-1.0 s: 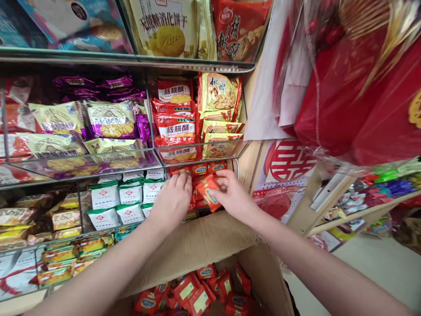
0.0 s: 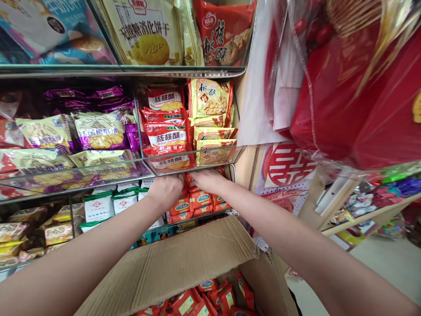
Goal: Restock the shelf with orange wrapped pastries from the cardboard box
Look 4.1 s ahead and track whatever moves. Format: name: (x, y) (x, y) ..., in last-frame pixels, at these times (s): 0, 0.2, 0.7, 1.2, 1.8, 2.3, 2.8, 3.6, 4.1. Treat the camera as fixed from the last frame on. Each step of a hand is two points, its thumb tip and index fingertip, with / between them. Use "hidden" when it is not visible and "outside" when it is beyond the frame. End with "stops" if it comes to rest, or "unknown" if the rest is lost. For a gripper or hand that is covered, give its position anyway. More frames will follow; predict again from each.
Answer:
left hand: (175, 184)/(180, 180) (186, 184)/(188, 171) (199, 176)/(201, 169) (198, 175)/(206, 164) (202, 179)/(203, 169) (205, 287)/(226, 271) unknown
right hand: (191, 184)/(185, 172) (194, 184)/(193, 171) (213, 198)/(212, 181) (198, 189)/(210, 172) (204, 197)/(209, 176) unknown

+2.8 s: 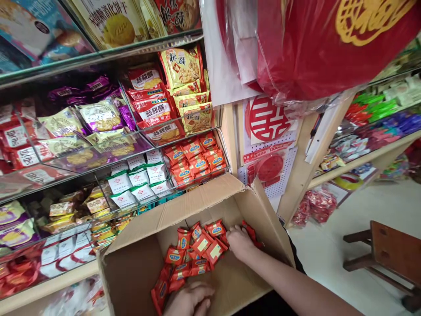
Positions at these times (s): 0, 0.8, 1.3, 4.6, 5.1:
orange wrapped pastry: hidden (207, 248) (191, 235) hidden hidden
right hand: (232, 239)/(228, 239) (218, 257)/(210, 237) (206, 238)/(212, 239) (217, 268)/(211, 246) (225, 252)/(223, 243)

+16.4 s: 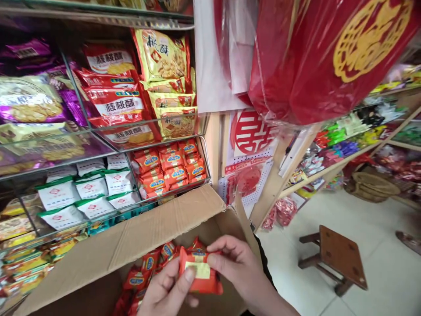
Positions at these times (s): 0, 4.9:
right hand: (206, 256)/(206, 253) (214, 235)/(205, 252)

